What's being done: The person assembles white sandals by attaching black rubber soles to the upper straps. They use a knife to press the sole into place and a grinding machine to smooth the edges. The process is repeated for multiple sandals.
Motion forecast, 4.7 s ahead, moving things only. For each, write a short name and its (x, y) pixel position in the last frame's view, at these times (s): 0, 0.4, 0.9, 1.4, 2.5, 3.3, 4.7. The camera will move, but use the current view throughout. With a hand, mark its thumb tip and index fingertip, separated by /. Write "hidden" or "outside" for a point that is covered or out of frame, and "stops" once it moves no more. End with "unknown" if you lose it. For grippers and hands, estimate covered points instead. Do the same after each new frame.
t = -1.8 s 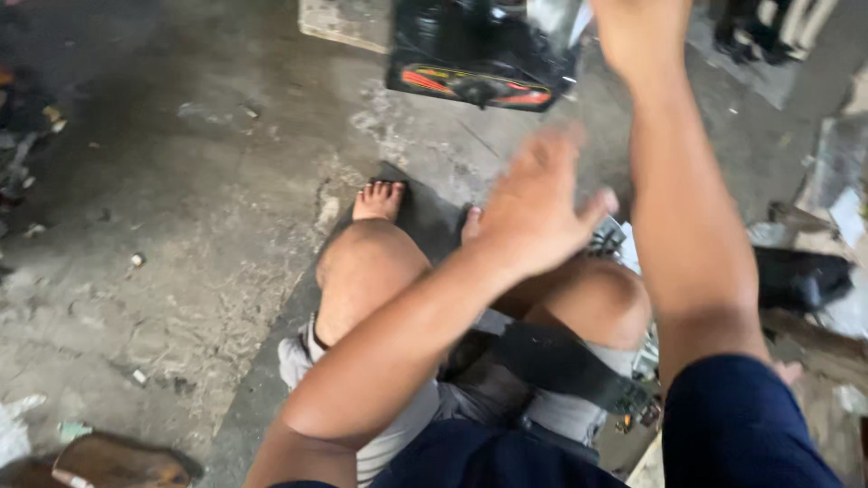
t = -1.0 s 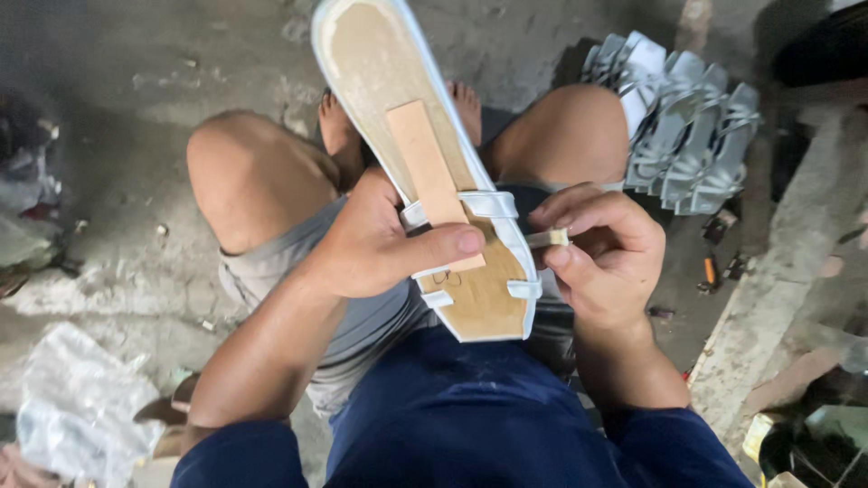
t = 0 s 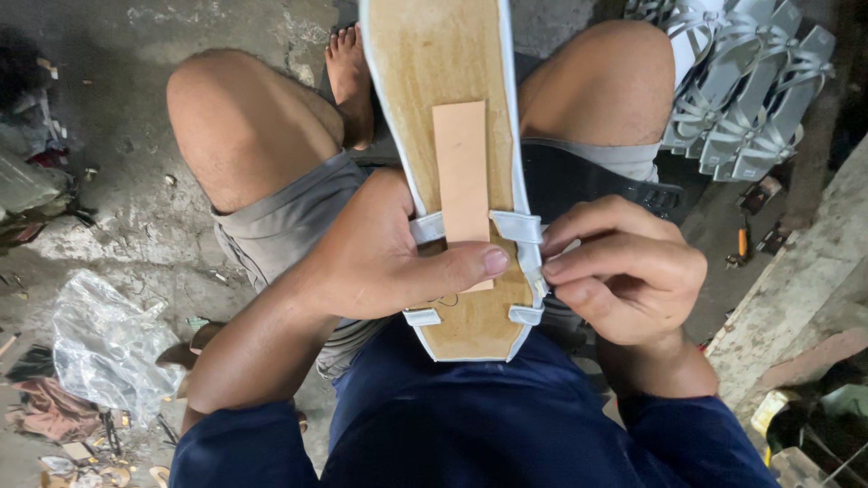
white strappy sandal: (458, 169) (482, 173) (436, 155) (427, 172) (445, 242) (432, 244) (499, 167)
black rubber sole: (583, 179) (583, 179) (550, 184) (568, 175) (501, 229) (483, 252) (512, 199)
left hand: (497, 261)/(501, 240) (511, 262)/(517, 224) (480, 225)/(485, 192) (463, 227)/(470, 191) (398, 182)/(435, 124) (430, 190)/(421, 136) (492, 238)/(463, 137)
right hand: (549, 281)/(555, 259) (535, 275)/(560, 244) (607, 212)/(614, 183) (665, 189)/(671, 190) (507, 196)/(514, 159) (489, 220)/(509, 157) (572, 160)/(586, 142)

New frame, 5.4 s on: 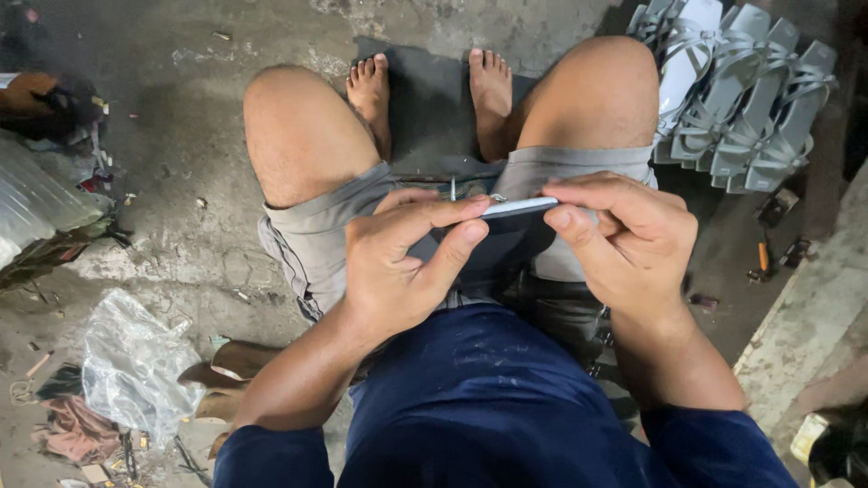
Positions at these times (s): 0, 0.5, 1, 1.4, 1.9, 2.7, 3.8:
white strappy sandal: (513, 209) (593, 186) (523, 172) (629, 206) (473, 178) (521, 208) (529, 205)
black rubber sole: (505, 244) hidden hidden hidden (461, 153) (494, 179) (550, 192)
left hand: (486, 228)/(483, 204) (563, 232)/(565, 198) (540, 222)/(515, 195) (601, 181)/(572, 133) (502, 444)/(532, 421) (519, 222)/(526, 208) (542, 216)/(543, 196)
right hand: (553, 208)/(557, 185) (579, 175)/(584, 151) (534, 211)/(532, 187) (578, 215)/(584, 189) (561, 186)/(565, 154) (543, 215)/(550, 194) (583, 222)/(582, 203)

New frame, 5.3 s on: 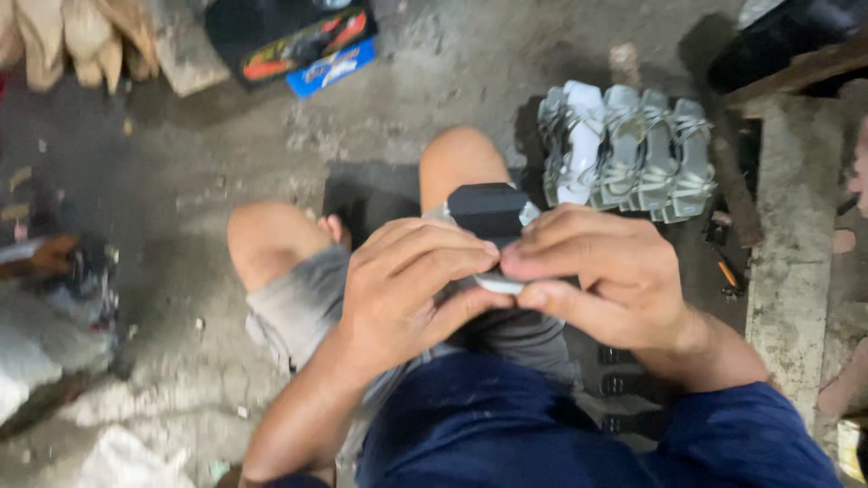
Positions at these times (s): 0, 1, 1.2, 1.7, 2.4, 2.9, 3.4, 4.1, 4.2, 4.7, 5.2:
white strappy sandal: (499, 281) (427, 275) (423, 273) (417, 262) (446, 247) (439, 257) (438, 257) (439, 250) (438, 247) (459, 166) (446, 225)
black rubber sole: (488, 220) (436, 195) (435, 195) (434, 207) (439, 220) (425, 228) (423, 229) (421, 227) (422, 222) hidden hidden
left hand: (496, 302)/(477, 258) (431, 287)/(407, 268) (417, 280)/(394, 266) (425, 268)/(401, 256) (422, 276)/(396, 265) (410, 319)/(382, 281) (396, 312)/(383, 290) (404, 320)/(383, 270) (398, 302)/(381, 263) (438, 280)/(414, 239) (440, 240)/(442, 231)
right hand: (535, 301)/(526, 266) (435, 287)/(424, 255) (424, 288)/(413, 250) (425, 263)/(426, 247) (456, 247)/(451, 234) (462, 247)/(465, 235) (461, 243)/(467, 229) (461, 237)/(467, 221) (462, 237)/(468, 217) (461, 218)/(446, 196) (469, 241)/(454, 234)

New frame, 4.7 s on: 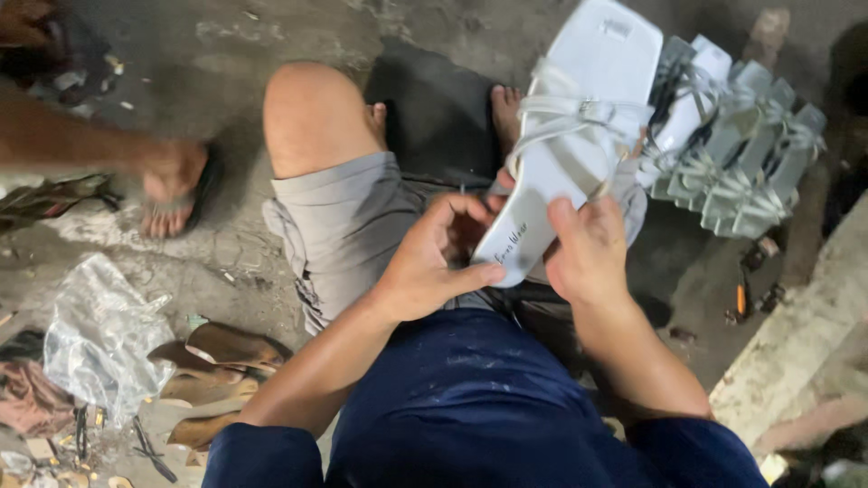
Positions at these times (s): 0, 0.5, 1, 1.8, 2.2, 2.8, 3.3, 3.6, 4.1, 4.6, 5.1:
white strappy sandal: (572, 142) (518, 199) (453, 242) outside outside (403, 252) (419, 293) (431, 289) stops
black rubber sole: hidden hidden hidden hidden hidden (416, 250) (435, 297) (445, 291) (443, 283) (441, 282) (439, 289)
black-handled knife tool: (551, 314) (551, 314) (551, 314) (551, 314) (551, 314) (526, 313) (587, 287) (542, 328) (546, 330) (540, 319) (538, 286)
left hand: (497, 262)/(481, 205) (508, 216)/(512, 205) (431, 201)/(449, 181) (380, 49)/(362, 14) (336, 37)/outside (415, 252)/(370, 115) (434, 328)/(417, 231) (440, 340)/(435, 238) (441, 338)/(437, 237) (433, 318)/(434, 244) (432, 308)/(423, 209)
right hand: (556, 207)/(537, 169) (536, 225)/(518, 208) (477, 250)/(460, 251) outside outside (512, 349)/(478, 308) (529, 306)/(527, 279) (486, 342)/(482, 326) (477, 339)/(472, 324) (469, 324)/(469, 311) (471, 308)/(466, 292)

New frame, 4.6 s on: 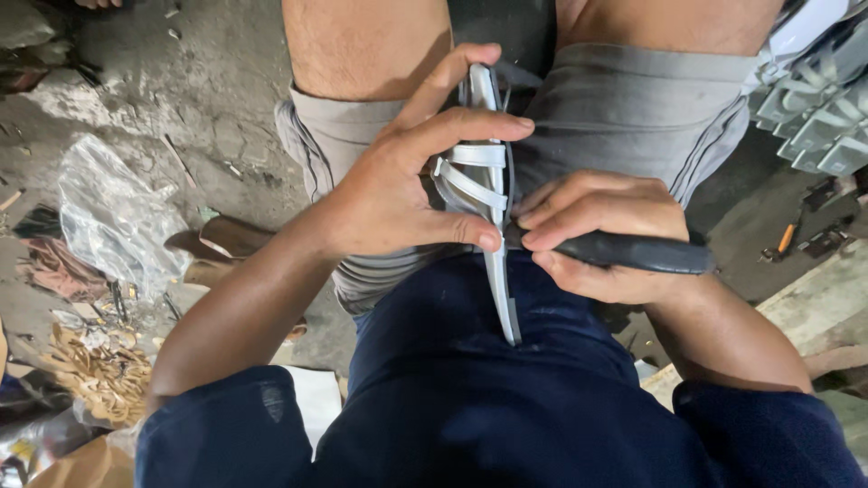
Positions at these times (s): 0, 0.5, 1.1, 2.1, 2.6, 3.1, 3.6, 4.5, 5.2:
white strappy sandal: (488, 201) (491, 205) (496, 217) (519, 187) (517, 200) (522, 225) (517, 223) (506, 242) (502, 207)
black rubber sole: (511, 201) (508, 209) (512, 222) (534, 193) (537, 204) hidden hidden hidden (514, 208)
black-handled knife tool: (617, 251) (624, 210) (640, 197) (668, 207) (668, 209) (704, 198) (649, 269) (617, 274) (616, 265)
left hand: (494, 247)/(509, 146) (493, 232)/(500, 89) (494, 213)/(514, 74) (527, 216)/(555, 86) (526, 193)/(558, 123) (552, 207)/(576, 163) (527, 270)/(574, 159) (513, 274)/(553, 222) (508, 298)/(540, 169)
right hand: (538, 257)/(541, 240) (544, 236)/(541, 216) (552, 220)/(551, 197) (571, 219)/(572, 204) (577, 216)/(582, 200) (600, 222)/(601, 204) (567, 266)/(571, 254) (550, 272)/(553, 263) (549, 281)/(543, 263)

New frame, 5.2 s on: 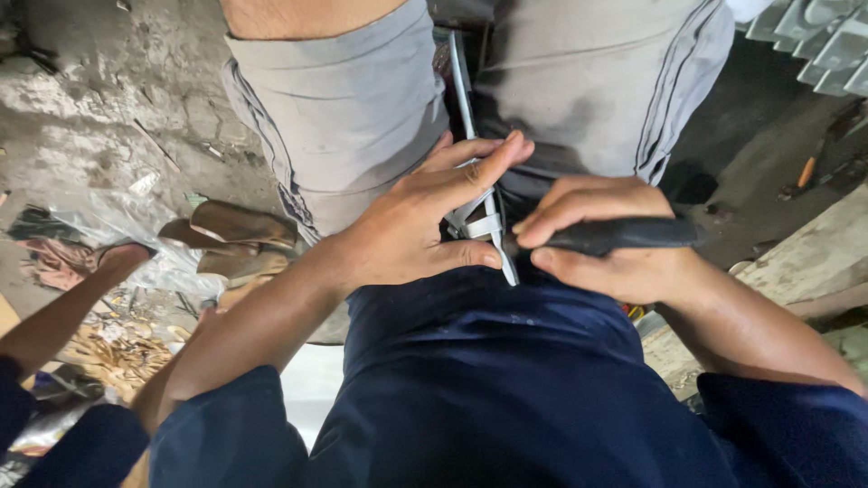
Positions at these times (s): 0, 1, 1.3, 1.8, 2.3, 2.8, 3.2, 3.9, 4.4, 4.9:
white strappy sandal: (480, 183) (510, 169) (490, 149) (495, 156) (495, 157) (509, 154) (515, 173) (514, 198) (613, 136) (689, 120)
black rubber sole: (494, 183) (520, 164) (503, 150) (509, 171) (508, 154) (523, 156) (528, 174) (527, 197) hidden hidden
black-handled knife tool: (613, 235) (634, 277) (626, 262) (626, 249) (633, 255) (664, 239) (646, 238) (656, 222) (584, 244) (659, 242)
left hand: (497, 281)/(517, 136) (533, 232)/(436, 45) (509, 250)/(485, 71) (504, 273)/(535, 159) (502, 272)/(537, 188) (503, 268)/(530, 97) (507, 244)/(521, 77) (502, 237)/(513, 111) (568, 223)/(684, 76) (611, 265)/(693, 207)
right hand: (542, 259)/(534, 240) (539, 242)/(576, 208) (555, 289)/(557, 237) (551, 279)/(548, 260) (551, 283)/(549, 263) (569, 278)/(562, 256) (560, 258)/(560, 234) (557, 255)/(552, 236) (585, 269)/(579, 221) (666, 189)/(650, 182)

